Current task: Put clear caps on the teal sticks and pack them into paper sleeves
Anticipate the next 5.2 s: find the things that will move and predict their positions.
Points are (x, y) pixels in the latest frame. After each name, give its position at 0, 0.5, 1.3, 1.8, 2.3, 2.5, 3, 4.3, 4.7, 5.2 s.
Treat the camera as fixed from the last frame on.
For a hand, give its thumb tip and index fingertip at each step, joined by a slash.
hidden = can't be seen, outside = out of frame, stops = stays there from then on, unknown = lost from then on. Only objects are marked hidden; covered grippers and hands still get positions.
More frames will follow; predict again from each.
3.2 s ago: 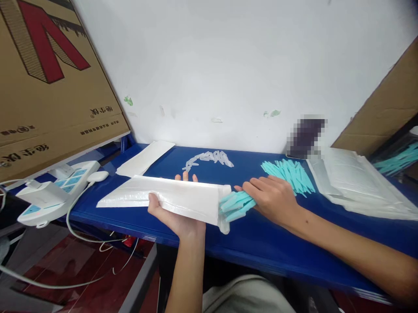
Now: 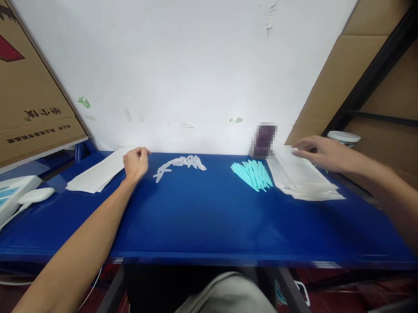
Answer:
bunch of teal sticks: hidden (249, 175) (206, 195) (207, 197) (206, 198) (206, 197) (208, 197) (211, 198) stops
small bunch of teal sticks: hidden hidden hidden hidden hidden hidden hidden hidden (250, 173) (229, 163)
left hand: (146, 150)/(152, 154) (155, 156)/(157, 162) (188, 169)/(187, 177) (200, 189)/(204, 181) (197, 185)/(201, 179) (198, 186)/(202, 179) (197, 184)/(200, 176) (204, 189)/(208, 185) (196, 180)/(199, 177) (207, 208)/(211, 179)
right hand: (292, 152)/(293, 150) (239, 177)/(249, 176) (212, 193)/(213, 190) (213, 199)/(208, 186) (213, 190)/(209, 187) (212, 190)/(210, 187) (213, 190)/(211, 188) (250, 170)/(260, 175) (254, 172)/(259, 179) (237, 169)/(239, 171)

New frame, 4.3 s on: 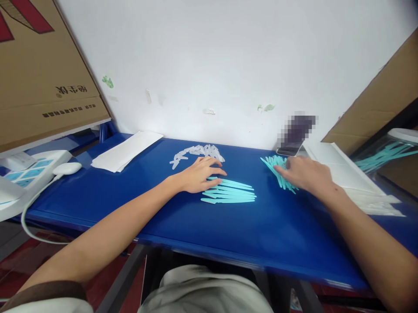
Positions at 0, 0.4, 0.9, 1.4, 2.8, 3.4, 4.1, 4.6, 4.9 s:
small bunch of teal sticks: hidden (278, 169) (257, 155) (248, 162) (228, 176) (232, 176) stops
teal stick: hidden hidden hidden hidden hidden hidden (268, 162) (231, 172) (232, 173)
left hand: (223, 181)/(226, 177) (215, 170)/(217, 168) (225, 202)/(230, 171) (224, 187)/(228, 169) (214, 161)/(217, 158) (220, 180)/(222, 177) (222, 175)/(227, 168) (194, 147)/(195, 149) (178, 157)/(172, 161)
right hand: (276, 165)/(287, 173) (280, 169)/(285, 177) (261, 163)/(263, 165) (252, 168)/(254, 172) (232, 171)/(230, 171) (272, 167)/(276, 169) (269, 166)/(272, 172) (239, 170)/(238, 172) (243, 172)/(244, 174)

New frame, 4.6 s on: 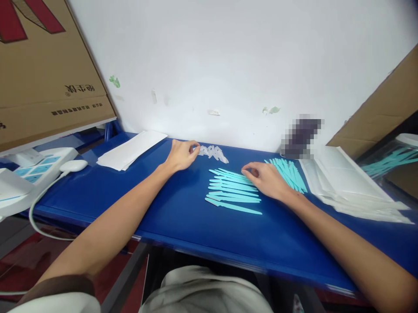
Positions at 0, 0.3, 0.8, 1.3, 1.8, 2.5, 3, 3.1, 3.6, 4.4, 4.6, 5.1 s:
teal stick: (235, 174) (235, 174) (241, 173) (247, 162) (243, 160) (242, 163) (239, 165) (239, 164) (240, 172) stops
clear cap: hidden (179, 158) (188, 160) (204, 153) (210, 151) (217, 158) (222, 163) (222, 161) (225, 168) (227, 168) (227, 168) hidden
clear cap: hidden (179, 165) (188, 165) (207, 167) (207, 167) (207, 167) (207, 167) (207, 167) (207, 167) (214, 161) (217, 164) (222, 163)
left hand: (198, 148)/(199, 149) (182, 157)/(176, 160) (190, 168)/(186, 168) (209, 154)/(206, 153) (213, 151)/(208, 151) (220, 157)/(216, 158) (224, 161)/(220, 162) (222, 158)/(219, 161) (208, 161)/(203, 165) (213, 164)/(212, 164) (216, 166)/(215, 166) (221, 161)/(219, 162)
right hand: (243, 172)/(241, 174) (246, 174)/(247, 176) (247, 176)/(253, 180) (253, 169)/(257, 175) (252, 166)/(253, 169) (254, 166)/(248, 166) (251, 166)/(244, 168) (250, 166)/(243, 167) (250, 173)/(247, 174) (256, 168)/(256, 170) (257, 167)/(257, 170) (252, 169)/(252, 173)

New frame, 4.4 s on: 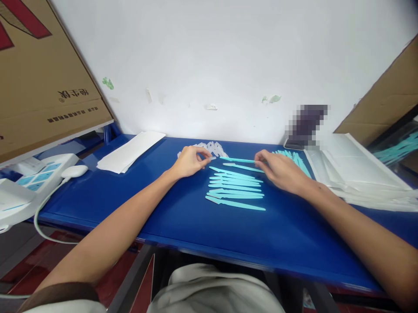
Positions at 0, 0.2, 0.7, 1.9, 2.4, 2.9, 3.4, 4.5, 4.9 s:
teal stick: (242, 161) (240, 161) (239, 162) (239, 169) (239, 169) (239, 169) hidden hidden hidden
teal stick: hidden hidden hidden hidden hidden hidden (238, 178) (239, 162) (235, 164)
clear cap: (213, 158) (216, 161) (221, 159) (224, 166) (224, 166) (224, 166) hidden hidden hidden
clear cap: hidden hidden hidden (193, 159) (204, 153) (211, 156) (226, 163) hidden hidden
clear cap: hidden hidden hidden hidden hidden hidden (183, 153) (209, 153) (213, 161)
left hand: (212, 161)/(211, 161) (216, 163)/(214, 163) (220, 157)/(218, 158) (192, 160)/(193, 160) (203, 155)/(205, 154) (211, 158)/(209, 156) (184, 146)/(183, 150) (207, 155)/(210, 155) (214, 163)/(212, 158)
right hand: (257, 162)/(258, 164) (258, 162)/(258, 164) (253, 164)/(253, 167) (253, 171)/(256, 175) (256, 167)/(257, 172) (255, 163)/(256, 168) (256, 168)/(257, 172) (254, 170)/(256, 172) (252, 169)/(254, 173)

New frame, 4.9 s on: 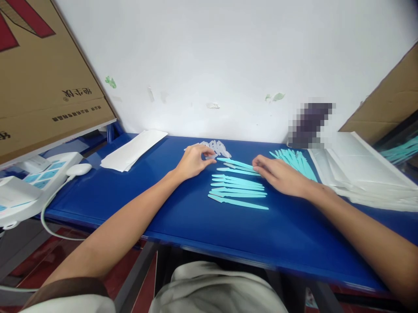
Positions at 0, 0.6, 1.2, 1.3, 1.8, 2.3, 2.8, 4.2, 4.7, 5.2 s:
teal stick: hidden hidden (237, 180) (237, 180) (237, 180) (239, 177) (239, 163) (243, 164) (243, 164) hidden
teal stick: hidden hidden hidden hidden hidden hidden (239, 182) (238, 182) (240, 178) (239, 161)
clear cap: (216, 159) (218, 158) (228, 161) (230, 162) hidden hidden hidden hidden hidden hidden
clear cap: hidden hidden hidden hidden (191, 153) (202, 160) (211, 150) hidden hidden hidden
clear cap: hidden hidden hidden hidden hidden hidden hidden (189, 149) (192, 154) (215, 158)
left hand: (216, 162)/(215, 157) (218, 162)/(217, 157) (218, 160)/(219, 156) (205, 152)/(205, 150) (188, 155)/(188, 156) (197, 162)/(204, 160) (214, 148)/(212, 150) (187, 151)/(188, 150) (187, 159)/(187, 159) (213, 160)/(216, 161)
right hand: (255, 167)/(257, 171) (257, 165)/(258, 169) (256, 166)/(256, 169) (257, 167)/(258, 170) (253, 174)/(253, 177) (253, 185)/(260, 189) (255, 168)/(257, 172) (251, 180)/(256, 184) (252, 185)/(257, 189) (258, 165)/(257, 165)

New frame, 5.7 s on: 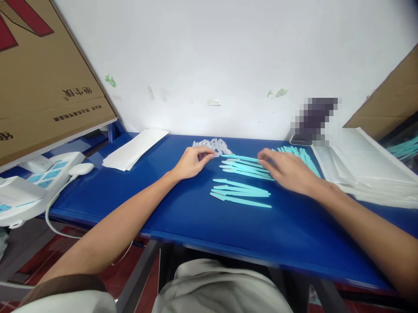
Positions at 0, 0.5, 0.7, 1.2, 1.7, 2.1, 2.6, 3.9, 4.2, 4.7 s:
teal stick: (240, 185) (240, 185) (240, 185) (240, 185) (240, 183) (240, 173) (237, 165) stops
clear cap: hidden hidden hidden (195, 147) (196, 150) (188, 154) (202, 160) (217, 163) (220, 166) (223, 161)
left hand: (215, 155)/(218, 156) (221, 159)/(225, 160) (206, 150)/(210, 145) (193, 152)/(198, 149) (193, 154)/(200, 150) (191, 157)/(191, 151) (201, 160)/(199, 162) (216, 166)/(217, 164) (217, 168)/(219, 167) (222, 161)/(222, 160)
right hand: (261, 161)/(260, 163) (255, 165)/(255, 167) (257, 166)/(258, 170) (251, 183)/(255, 184) (254, 187)/(260, 191) (255, 181)/(258, 185) (252, 174)/(254, 178) (255, 167)/(255, 172) (258, 162)/(257, 166) (255, 166)/(254, 169)

